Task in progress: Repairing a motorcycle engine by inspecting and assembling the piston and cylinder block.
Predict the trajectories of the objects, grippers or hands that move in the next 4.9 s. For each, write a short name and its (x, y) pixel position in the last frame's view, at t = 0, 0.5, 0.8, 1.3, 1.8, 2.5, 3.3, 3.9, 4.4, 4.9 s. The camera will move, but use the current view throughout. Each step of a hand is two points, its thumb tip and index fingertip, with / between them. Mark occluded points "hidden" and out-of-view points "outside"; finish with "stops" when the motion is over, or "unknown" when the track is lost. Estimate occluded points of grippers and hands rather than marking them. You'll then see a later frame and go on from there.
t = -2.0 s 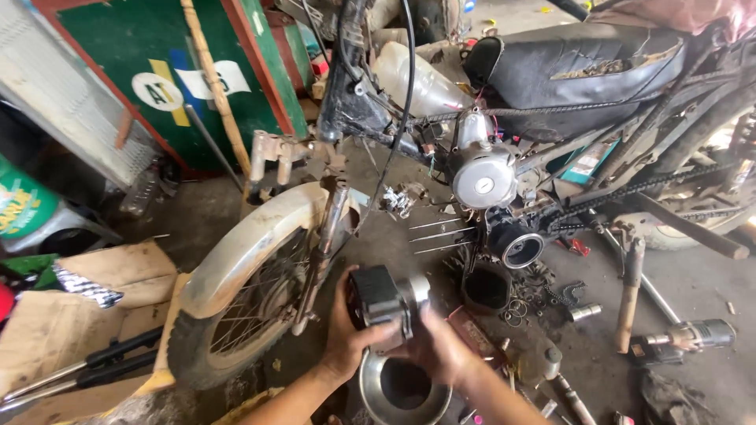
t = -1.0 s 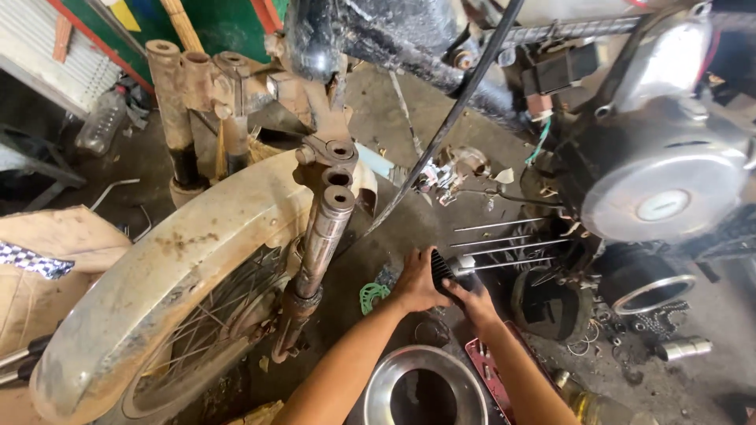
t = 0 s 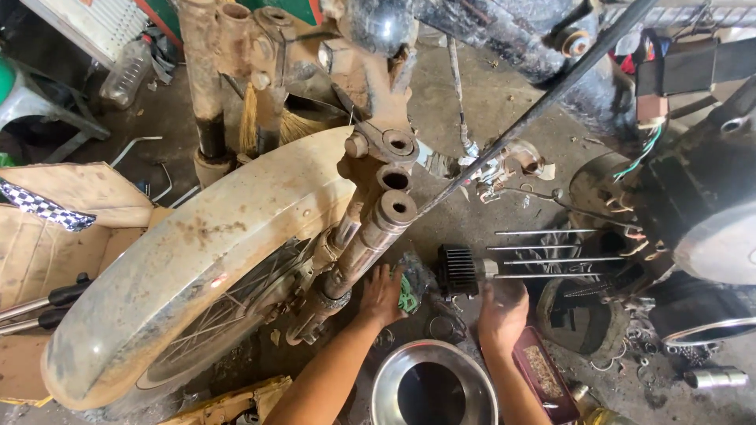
green cylinder base gasket: (406, 295) (394, 297) (404, 287) (408, 302) (454, 319) (478, 303) (506, 263) (498, 255) (507, 249) (501, 251)
bunch of green gaskets: (405, 296) (394, 298) (401, 294) (394, 298) (381, 299) stops
left hand: (404, 316)/(400, 266) (395, 293)/(386, 281) (395, 284)/(393, 276) (391, 277)/(397, 275) (431, 297)/(450, 287) (464, 286)/(469, 276) (478, 244)/(480, 228) (481, 238)/(480, 219) (494, 236)/(493, 219) (478, 249)/(482, 230)
right hand: (482, 287)/(515, 283) (450, 297)/(458, 285) (436, 306)/(438, 292) (416, 299)/(432, 285) (475, 311)/(467, 311) (503, 309)/(503, 301) (518, 278)/(525, 271) (507, 272)/(515, 263) (508, 266)/(521, 271) (500, 270)/(515, 270)

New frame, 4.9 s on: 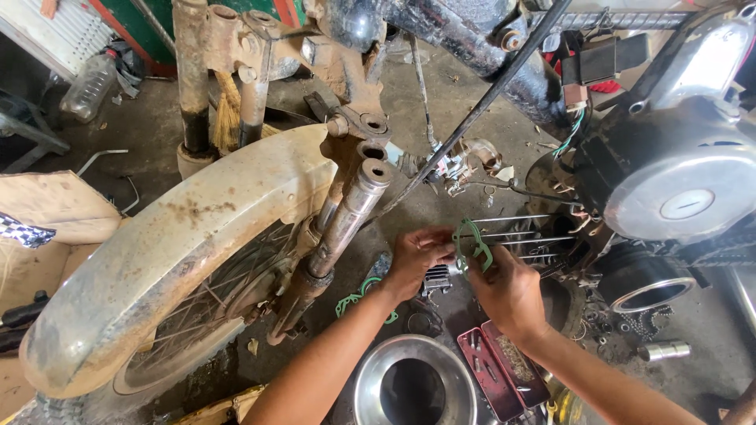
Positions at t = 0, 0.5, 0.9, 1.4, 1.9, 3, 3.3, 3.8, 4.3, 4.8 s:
green cylinder base gasket: (472, 246) (487, 246) (514, 253) (542, 264) (555, 264) stops
left hand: (452, 247)/(454, 230) (469, 250)/(467, 231) (490, 253)/(486, 238) (502, 262)/(498, 258) (519, 264)/(515, 257) (513, 279)/(512, 273) (525, 289)/(522, 275) (524, 280)/(516, 267) (511, 268)/(512, 255) (511, 271)/(513, 255)
right hand: (472, 261)/(486, 261) (487, 263)/(500, 257) (520, 288)/(529, 292) (535, 309)/(536, 294) (540, 316)/(545, 284) (572, 297)/(582, 264) (570, 300)/(577, 266) (567, 298)/(570, 268) (534, 296)/(529, 277) (550, 282)/(546, 267)

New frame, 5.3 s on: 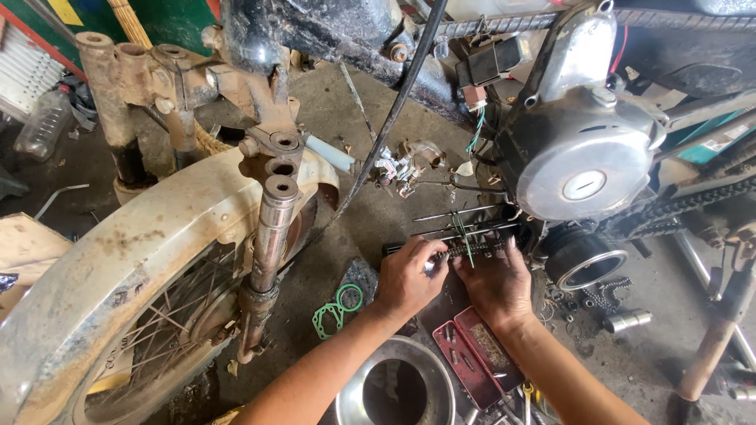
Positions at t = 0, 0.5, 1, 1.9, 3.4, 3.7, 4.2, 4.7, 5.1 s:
green cylinder base gasket: (464, 238) (485, 237) (485, 237) (502, 233) (509, 230) stops
timing chain: (478, 248) hidden hidden hidden (480, 254) (484, 262) (490, 256) stops
left hand: (444, 258)/(443, 245) (456, 267)/(479, 236) (466, 268)/(481, 237) (470, 272)/(498, 230) (443, 280)/(443, 273) (457, 291)/(455, 277) (486, 249)/(476, 236) (497, 248)/(489, 239) (497, 248)/(487, 228)
right hand: (512, 238)/(489, 233) (505, 239)/(484, 232) (511, 242)/(488, 234) (517, 245)/(492, 232) (478, 279)/(487, 263) (481, 291)/(481, 274) (498, 285)/(508, 246) (489, 272)/(524, 221) (486, 275)/(522, 224)

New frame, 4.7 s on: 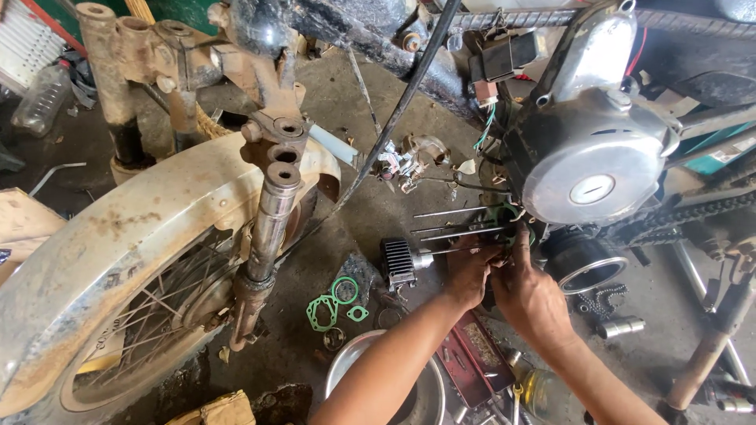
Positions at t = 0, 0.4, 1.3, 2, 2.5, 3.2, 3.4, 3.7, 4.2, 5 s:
left hand: (501, 248)/(494, 238) (502, 248)/(493, 227) (506, 241)/(483, 217) (506, 240)/(485, 213) (508, 242)/(488, 214) (506, 243)/(482, 207) (499, 244)/(483, 211) (498, 244)/(487, 222) (497, 246)/(493, 233) (496, 248)/(486, 233)
right hand: (493, 272)/(533, 222) (490, 275)/(531, 226) (577, 273)/(578, 259) (579, 257)/(594, 239) (574, 253)/(595, 239) (571, 258)/(597, 239) (549, 280)/(567, 254) (498, 298)/(512, 250) (501, 290)/(514, 247) (504, 287)/(512, 240)

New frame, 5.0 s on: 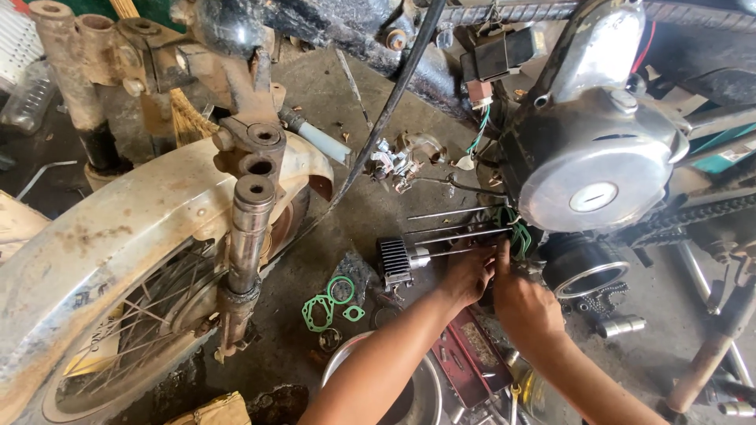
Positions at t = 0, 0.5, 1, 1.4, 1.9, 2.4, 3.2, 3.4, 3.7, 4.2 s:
left hand: (497, 248)/(487, 232) (498, 246)/(488, 242) (507, 244)/(506, 238) (509, 245)/(506, 238) (510, 246)/(507, 239) (507, 252)/(509, 241) (509, 238)/(509, 225) (513, 239)/(513, 221) (517, 238)/(519, 221) (518, 232)/(517, 220)
right hand: (505, 289)/(514, 241) (489, 306)/(497, 260) (553, 296)/(565, 264) (600, 277)/(613, 248) (590, 277)/(606, 245) (586, 277)/(602, 248) (584, 276)/(603, 242) (584, 278)/(606, 244) stops

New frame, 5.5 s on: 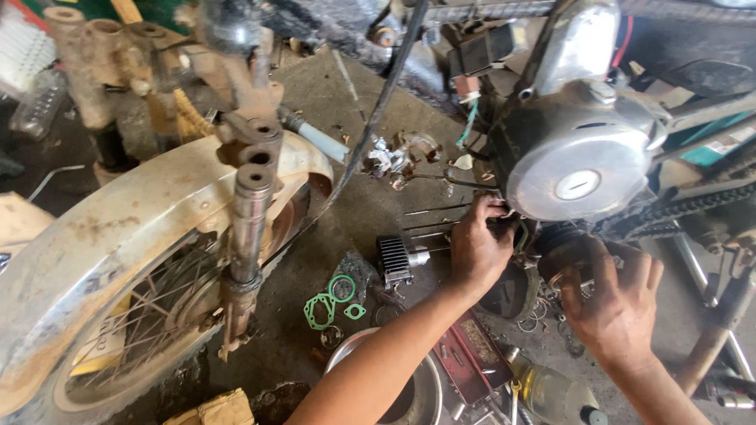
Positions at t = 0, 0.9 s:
left hand: (515, 227)/(496, 198) (450, 369)/(452, 366)
right hand: (572, 272)/(593, 236) (455, 361)/(457, 315)

